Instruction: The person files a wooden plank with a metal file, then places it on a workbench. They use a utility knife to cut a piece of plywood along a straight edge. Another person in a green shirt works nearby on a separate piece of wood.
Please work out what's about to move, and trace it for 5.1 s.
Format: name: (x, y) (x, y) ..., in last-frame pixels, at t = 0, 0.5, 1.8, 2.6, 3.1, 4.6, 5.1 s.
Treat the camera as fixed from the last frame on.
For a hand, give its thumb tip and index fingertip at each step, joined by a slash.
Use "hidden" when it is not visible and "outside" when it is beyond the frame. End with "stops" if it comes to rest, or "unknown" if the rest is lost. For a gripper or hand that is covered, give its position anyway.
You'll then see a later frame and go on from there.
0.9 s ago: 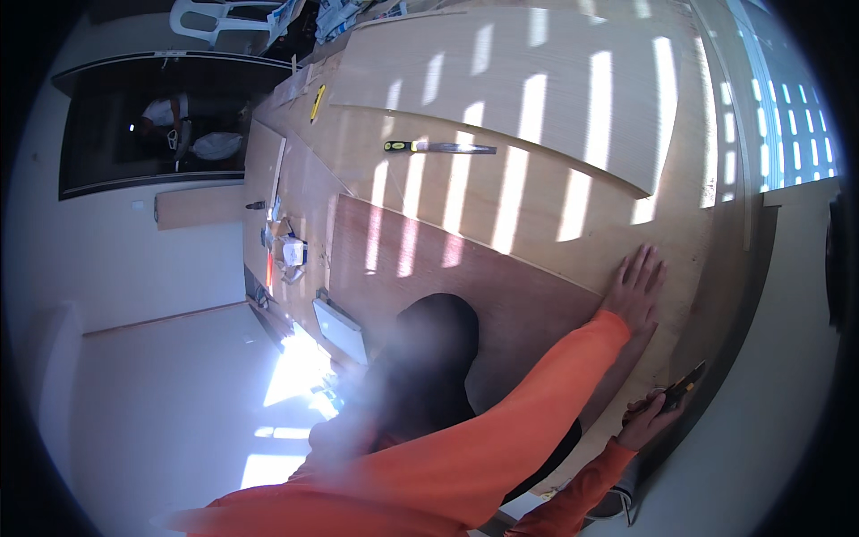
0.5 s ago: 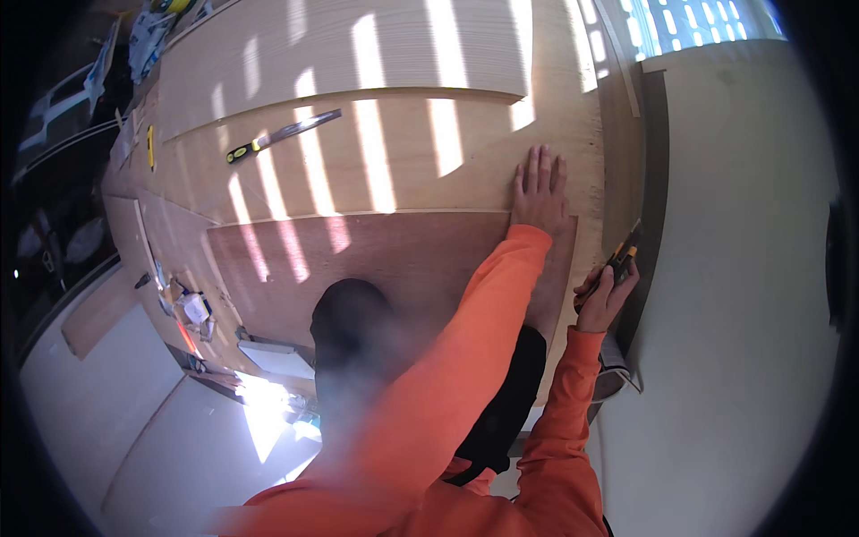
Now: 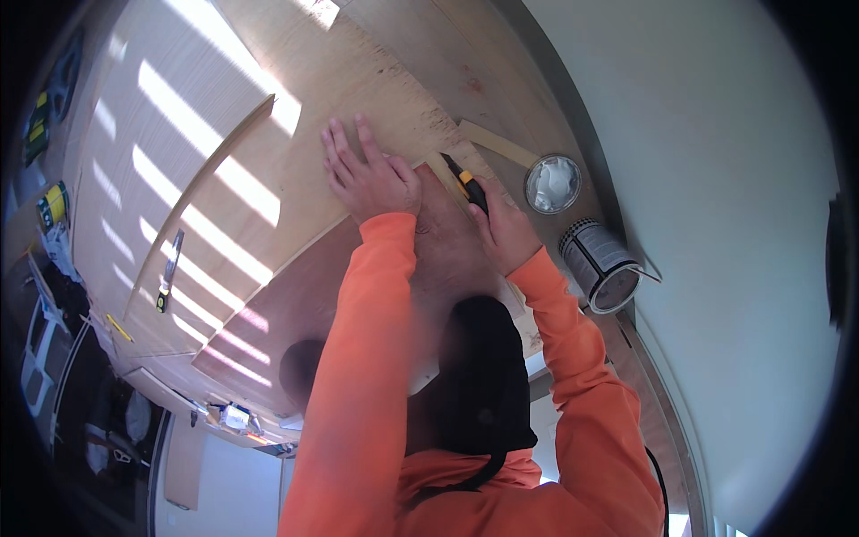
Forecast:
yellow and black utility knife: (470, 185) (452, 186) (482, 220) (445, 184) (499, 265) (487, 245) (502, 258)
right hand: (473, 208)/(478, 180) (458, 207)/(462, 180) (483, 234)/(494, 210) (447, 200)/(456, 186) (496, 277)/(507, 266) (485, 257)/(494, 244) (501, 271)/(512, 262)

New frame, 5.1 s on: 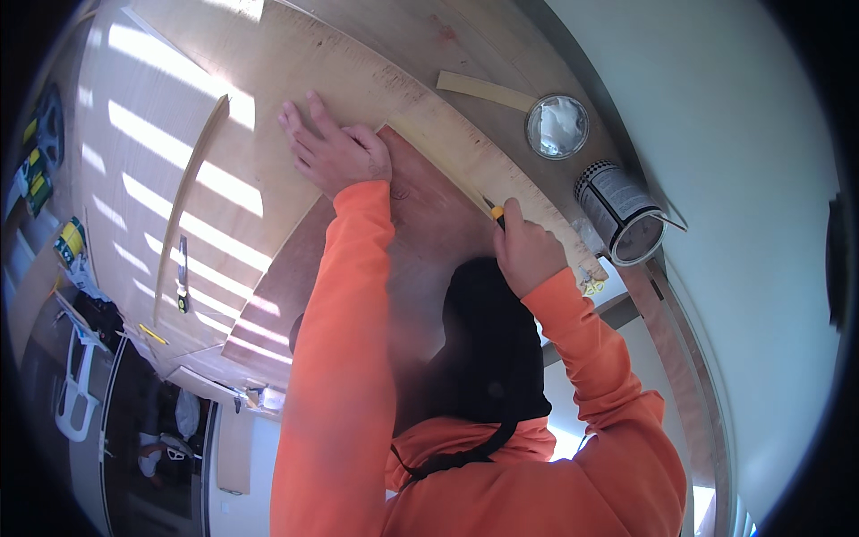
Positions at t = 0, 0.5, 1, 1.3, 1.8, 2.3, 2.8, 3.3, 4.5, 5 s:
yellow and black utility knife: (499, 215) (492, 133) (417, 137) (417, 139) (484, 202) (506, 211) (427, 140) (418, 138) (533, 167) (515, 131)
right hand: (500, 228)/(512, 217) (481, 145)/(489, 136) (420, 152)/(431, 141) (422, 156)/(433, 146) (486, 217)/(496, 207) (492, 219)/(505, 212) (424, 153)/(437, 144) (418, 150)/(431, 139) (524, 182)/(531, 158) (501, 145)/(510, 129)

